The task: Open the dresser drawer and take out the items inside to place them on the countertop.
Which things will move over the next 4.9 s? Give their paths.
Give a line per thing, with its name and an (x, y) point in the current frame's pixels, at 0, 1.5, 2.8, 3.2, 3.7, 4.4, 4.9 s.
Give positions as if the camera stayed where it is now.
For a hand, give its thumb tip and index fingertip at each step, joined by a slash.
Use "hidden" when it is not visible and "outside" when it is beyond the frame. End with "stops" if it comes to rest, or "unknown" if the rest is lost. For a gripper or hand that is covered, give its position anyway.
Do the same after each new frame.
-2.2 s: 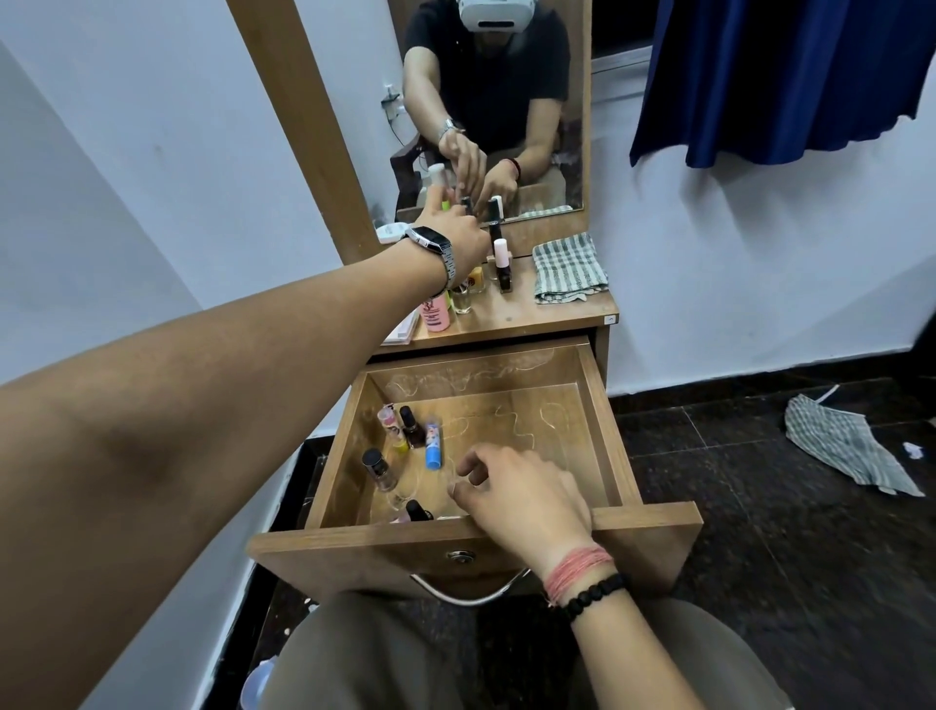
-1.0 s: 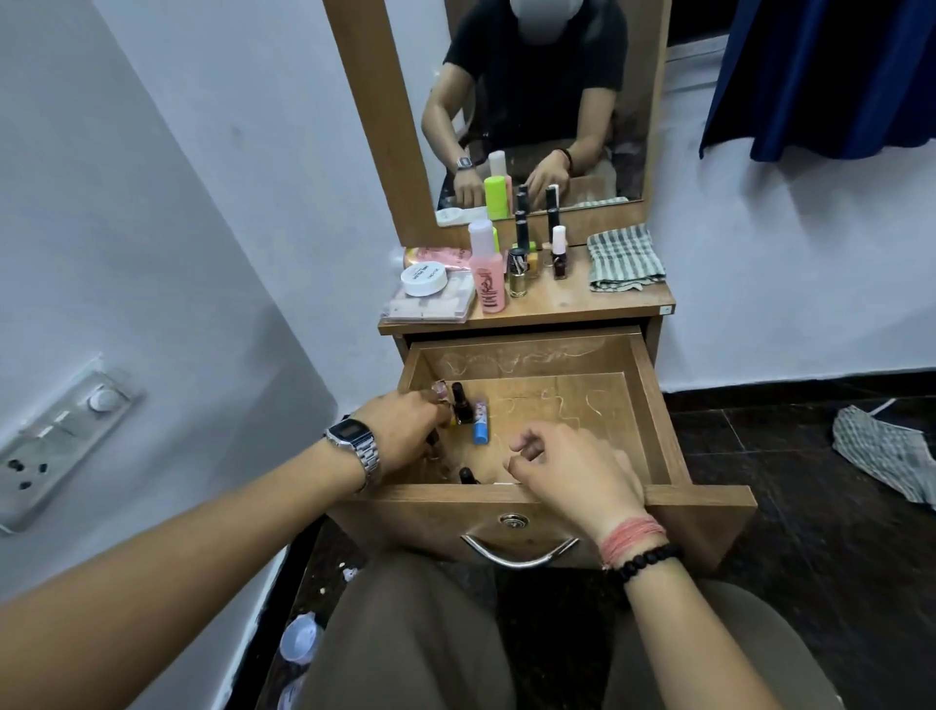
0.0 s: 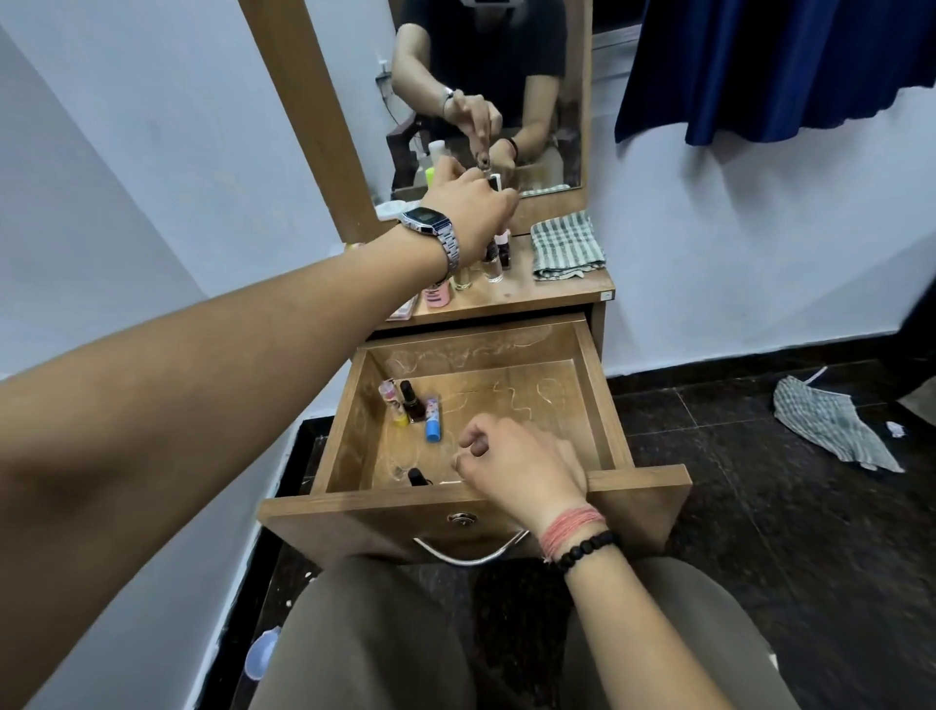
yellow lip balm with pink cap: (393, 403) (393, 403) (507, 252) stops
blue lip balm with lilac cap: (433, 419) (433, 419) (433, 419) (433, 419) (433, 419) (437, 436) (468, 391)
left hand: (472, 222)/(497, 217) (453, 349)/(442, 350) (500, 216)/(511, 213) (507, 217)/(519, 216) (519, 217)/(538, 204) (445, 418)/(454, 419) (463, 392)/(468, 381)
right hand: (450, 449)/(459, 436) (451, 451)/(457, 450) (451, 449)/(458, 437) (451, 447)/(460, 435) (452, 446)/(459, 436) (453, 447)/(461, 436) (496, 388)/(509, 345)

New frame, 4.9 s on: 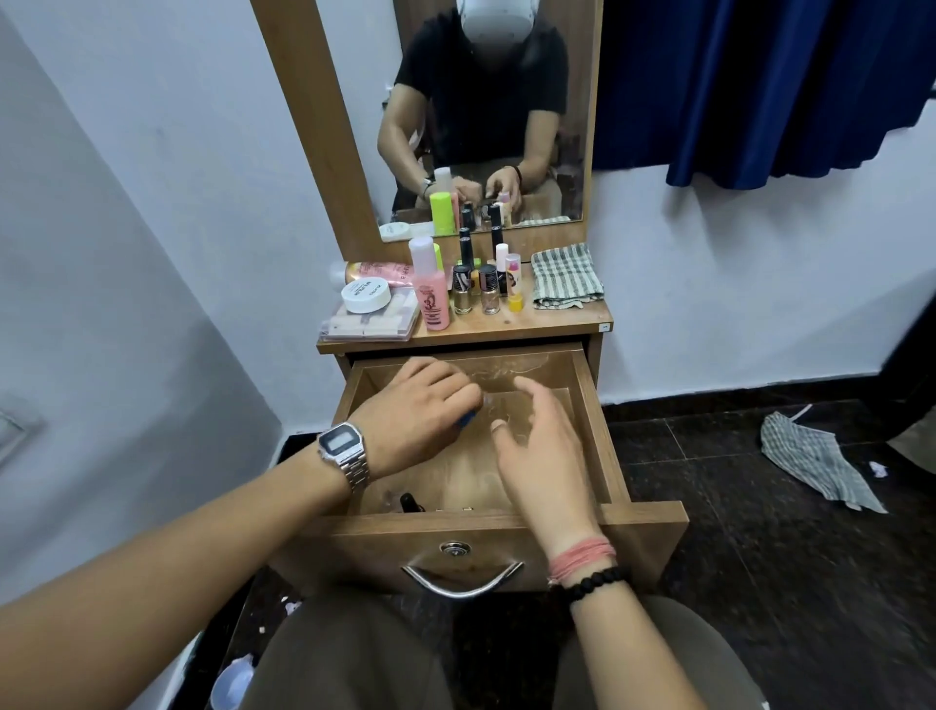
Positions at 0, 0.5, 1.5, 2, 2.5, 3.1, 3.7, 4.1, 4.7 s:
blue lip balm with lilac cap: (465, 417) (555, 339) (518, 245) stops
blue-label nail polish bottle with black cap: (411, 504) (411, 504) (411, 504) (411, 504) (416, 501) (437, 416) (467, 302) stops
red lip balm with pink cap: hidden hidden hidden hidden hidden hidden (413, 478) (394, 456) (361, 299)
left hand: (460, 418)/(466, 407) (480, 442)/(482, 413) (457, 465)/(462, 466) (415, 482)/(425, 463) (386, 501)/(409, 495) (386, 505)/(408, 514) (405, 480)/(416, 481) (398, 443)/(409, 431) (362, 284)/(345, 266)
right hand: (495, 416)/(510, 373) (579, 318)/(592, 303) (522, 244)/(520, 222) (509, 287)/(493, 275) (464, 491)/(410, 497) (436, 427)/(429, 417) (461, 314)/(472, 293) (465, 317)/(482, 298) (460, 457)/(451, 450)

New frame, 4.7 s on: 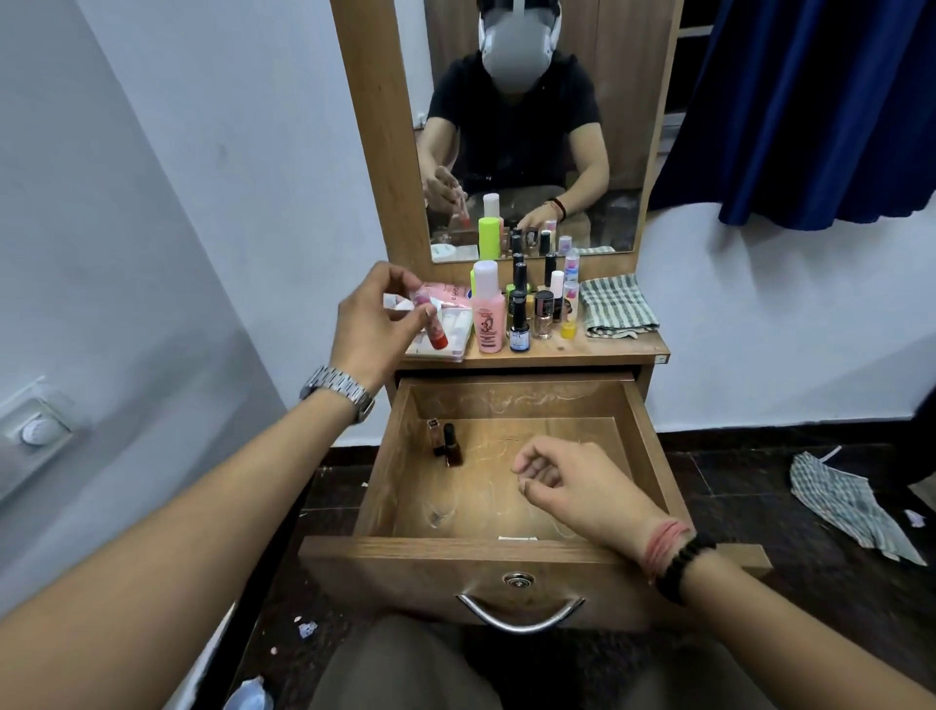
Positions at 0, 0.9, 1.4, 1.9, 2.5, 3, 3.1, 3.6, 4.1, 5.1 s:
red lip balm with pink cap: (430, 319) (453, 295) stops
dark maroon nail polish bottle: (452, 445) (452, 445) (456, 455) (467, 428) (395, 318) stops
slim square lipstick with black base: (436, 438) (436, 438) (436, 438) (436, 438) (436, 438) (436, 438) (436, 438) (442, 448) (440, 443) (432, 322)
left hand: (432, 305)/(419, 286) (455, 276)/(449, 264) (467, 439)/(480, 421) (463, 424)/(473, 413) (400, 314)/(394, 298) (406, 313)/(391, 291) (405, 300)/(389, 275) (450, 426)/(459, 417) (441, 433)/(445, 433) (422, 300)/(441, 295)

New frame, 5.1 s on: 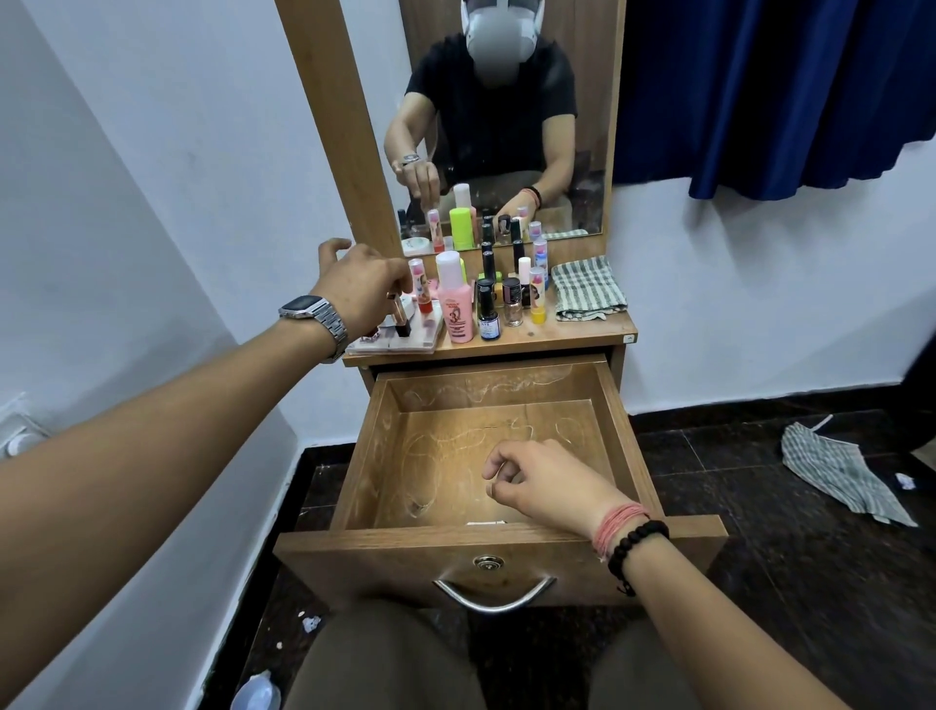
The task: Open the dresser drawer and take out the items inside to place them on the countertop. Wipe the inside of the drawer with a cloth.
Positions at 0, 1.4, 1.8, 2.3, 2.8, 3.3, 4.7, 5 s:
folded green checked cloth: (588, 288) (588, 288) (583, 287) (683, 320) (569, 415) (555, 446) (478, 456) (430, 441)
left hand: (387, 293)/(406, 288) (447, 482)/(453, 482) (435, 477)/(443, 483) (431, 485)/(439, 486) (440, 463)/(447, 461) (365, 490)/(375, 470) (347, 493)/(354, 477) (344, 496)/(350, 474)
right hand: (486, 482)/(483, 477) (620, 288)/(620, 278) (588, 289)/(624, 293) (684, 309)/(685, 291) (567, 400)/(556, 378) (545, 452)/(546, 408) (507, 482)/(470, 438) (445, 459)/(421, 419)

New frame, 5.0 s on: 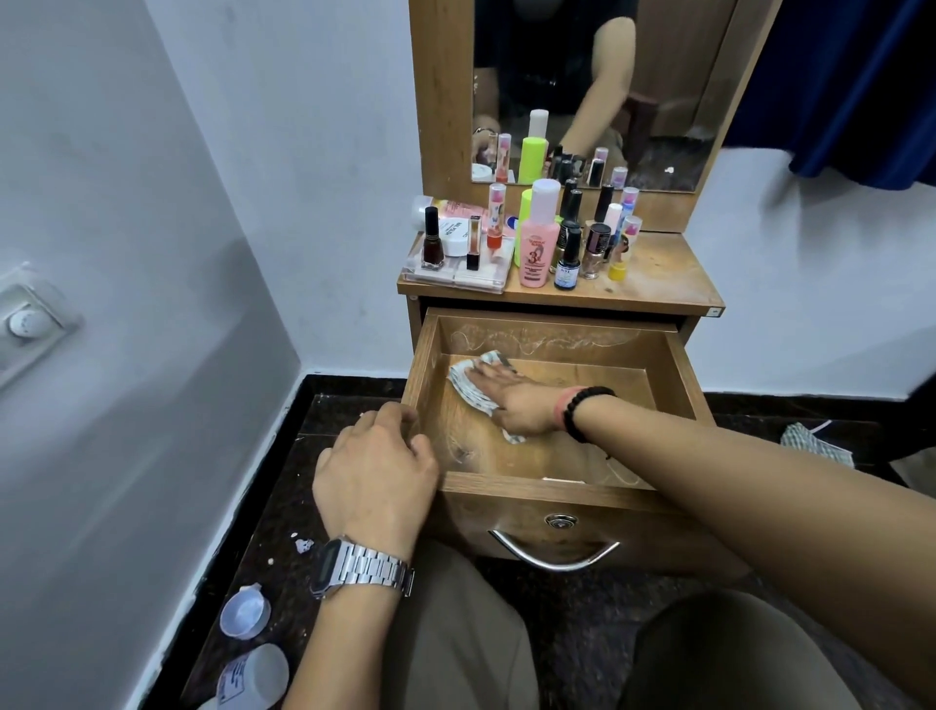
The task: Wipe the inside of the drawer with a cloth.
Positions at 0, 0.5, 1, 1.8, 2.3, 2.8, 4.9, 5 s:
folded green checked cloth: (483, 388) (466, 446) (640, 463) (628, 442) (636, 443) (633, 423) (612, 330) (609, 329)
left hand: (409, 433)/(412, 410) (410, 435)/(409, 404) (411, 433)/(414, 410) (409, 436)/(423, 425) (409, 435)/(422, 438) (409, 433)/(419, 438) stops
right hand: (495, 409)/(469, 363) (501, 468)/(454, 462) (653, 453)/(605, 494) (648, 483)/(609, 423) (639, 429)/(614, 408) (645, 408)/(621, 394) (624, 330)/(608, 324) (628, 325)/(616, 317)

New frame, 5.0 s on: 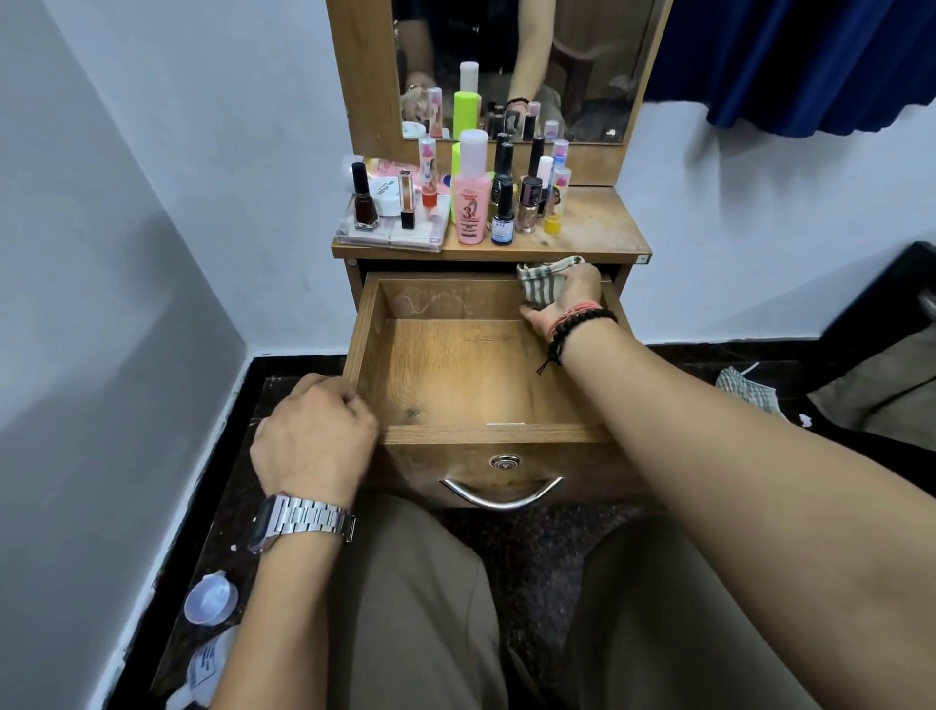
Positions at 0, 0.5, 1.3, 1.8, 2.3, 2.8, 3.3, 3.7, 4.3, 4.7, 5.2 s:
folded green checked cloth: (546, 283) (457, 283) (443, 306) (415, 339) (411, 335) (406, 338) (434, 327) (404, 309) (401, 313) (405, 320) (411, 330)
right hand: (563, 276)/(553, 270) (452, 295)/(457, 287) (441, 281)/(436, 298) (429, 345)/(410, 309) (442, 340)/(416, 337) (430, 331)/(398, 323) (459, 332)/(431, 329) (426, 322)/(393, 296) (424, 326)/(421, 328) (427, 318)/(417, 309) (439, 329)/(408, 323)

